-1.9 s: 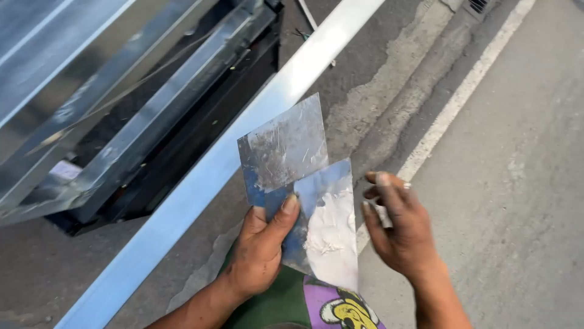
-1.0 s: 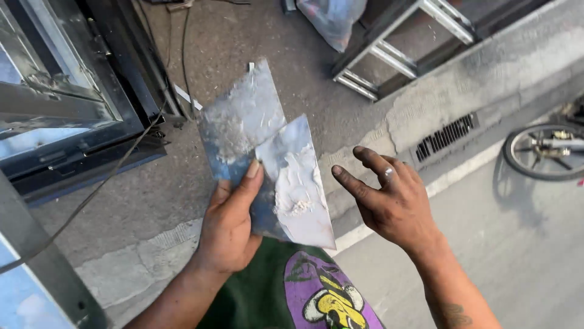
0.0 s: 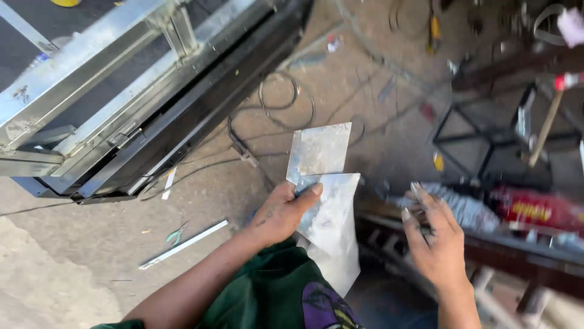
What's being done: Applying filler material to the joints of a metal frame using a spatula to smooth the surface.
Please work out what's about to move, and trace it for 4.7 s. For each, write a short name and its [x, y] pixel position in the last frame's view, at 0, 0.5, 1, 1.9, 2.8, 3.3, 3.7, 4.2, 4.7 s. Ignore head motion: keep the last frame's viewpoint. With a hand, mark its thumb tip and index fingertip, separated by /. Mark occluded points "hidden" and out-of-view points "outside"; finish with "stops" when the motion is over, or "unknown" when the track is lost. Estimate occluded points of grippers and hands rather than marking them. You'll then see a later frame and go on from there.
blue steel spatula with white filler: [328, 212] [350, 57] [304, 25] [325, 89] [289, 81] [266, 86] [249, 76] [226, 97] [265, 64]
scratched grey steel spatula: [319, 153] [351, 11] [261, 10] [287, 119] [263, 52] outside [235, 33] outside outside
left hand: [319, 187]/[300, 206] [348, 39]/[330, 62] [289, 27]/[295, 59] [316, 102]/[328, 102] [279, 68]/[281, 77] [251, 94]/[256, 95] [227, 73]/[235, 71] [218, 108]/[225, 113] [260, 77]/[263, 75]
right hand: [408, 216]/[414, 187] [423, 29]/outside outside [247, 10]/[249, 11] [274, 52]/[238, 55] outside [251, 26]/[252, 40] outside outside

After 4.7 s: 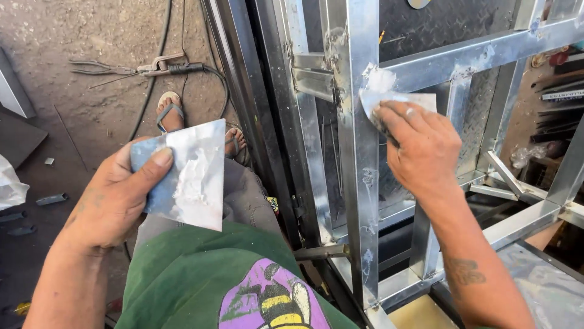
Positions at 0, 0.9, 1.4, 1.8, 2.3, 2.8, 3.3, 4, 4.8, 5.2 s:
blue steel spatula with white filler: [187, 174] [196, 184] [205, 177] [178, 137] [53, 42] outside [118, 170] [180, 205] [178, 212] [164, 197]
scratched grey steel spatula: [394, 103] [399, 105] [390, 101] [389, 105] [373, 84] [383, 96] [437, 113] [478, 77] [493, 76] [473, 104]
left hand: [165, 154]/[172, 159] [175, 169]/[176, 163] [186, 162]/[191, 159] [157, 111]/[158, 119] [16, 3]/[32, 9] outside [86, 152]/[90, 153] [154, 193]/[151, 200] [143, 200]/[147, 188] [120, 185]/[125, 170]
right hand: [390, 118]/[378, 110] [403, 125]/[382, 108] [413, 112]/[383, 98] [402, 139]/[391, 106] [374, 110]/[383, 78] [391, 109]/[378, 85] [451, 129]/[428, 114] [507, 88]/[487, 74] [506, 88]/[485, 69] [482, 111]/[462, 95]

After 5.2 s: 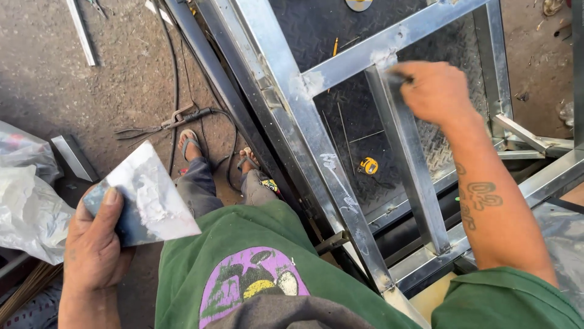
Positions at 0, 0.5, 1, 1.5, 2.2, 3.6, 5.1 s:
blue steel spatula with white filler: [146, 200] [94, 123] outside [26, 180] [57, 166] [13, 127] [319, 323]
scratched grey steel spatula: [395, 77] [154, 119] [165, 51] outside outside [67, 80] outside
left hand: [112, 193]/[117, 186] [45, 100]/[81, 95] outside outside/[3, 188] [20, 165]/[30, 170] outside [327, 320]/[322, 306]
right hand: [402, 81]/[386, 72] [188, 133]/[143, 129] [174, 46]/[169, 71] outside outside [83, 94]/[60, 75] outside

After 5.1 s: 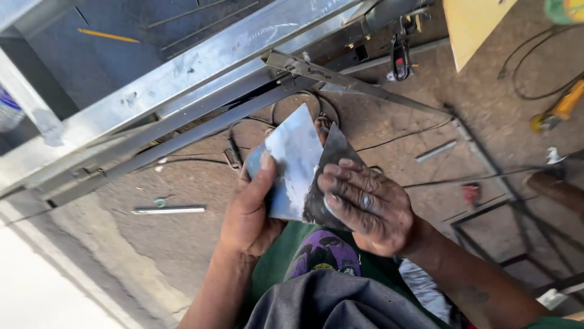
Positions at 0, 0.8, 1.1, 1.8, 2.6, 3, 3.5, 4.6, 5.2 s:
blue steel spatula with white filler: [287, 164] [193, 68] [207, 52] [205, 57] [186, 52] [182, 50] [213, 91] [158, 213] [165, 282]
scratched grey steel spatula: [330, 175] [358, 104] [386, 29] [367, 17] [367, 24] [372, 26] [362, 27] [360, 34] [219, 187]
left hand: [269, 162]/[274, 151] [178, 64]/[164, 41] [194, 46]/[188, 29] [192, 52]/[186, 49] [174, 55]/[166, 41] [174, 61]/[165, 42] [199, 79]/[193, 74] [142, 222]/[148, 205] [150, 290]/[147, 265]
right hand: [350, 213]/[327, 198] [365, 122]/[359, 111] [378, 45]/[393, 26] [351, 39]/[376, 24] [363, 45]/[377, 26] [364, 50]/[380, 28] [361, 36]/[374, 19] [371, 52]/[370, 13] [164, 233]/[144, 235]

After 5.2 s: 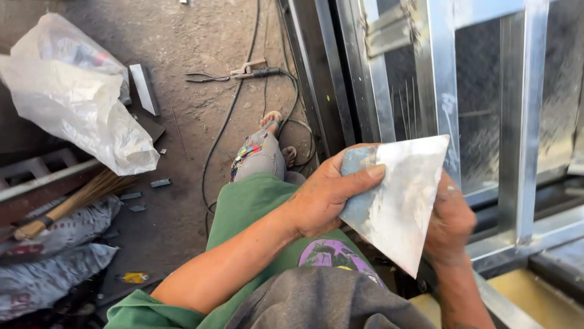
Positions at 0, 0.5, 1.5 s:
blue steel spatula with white filler: [398, 196] [308, 90] hidden
scratched grey steel spatula: [403, 203] [357, 75] hidden
left hand: [384, 170]/[387, 153] [301, 63]/[318, 47] unknown
right hand: [417, 184]/[422, 167] [356, 97]/[324, 92] unknown

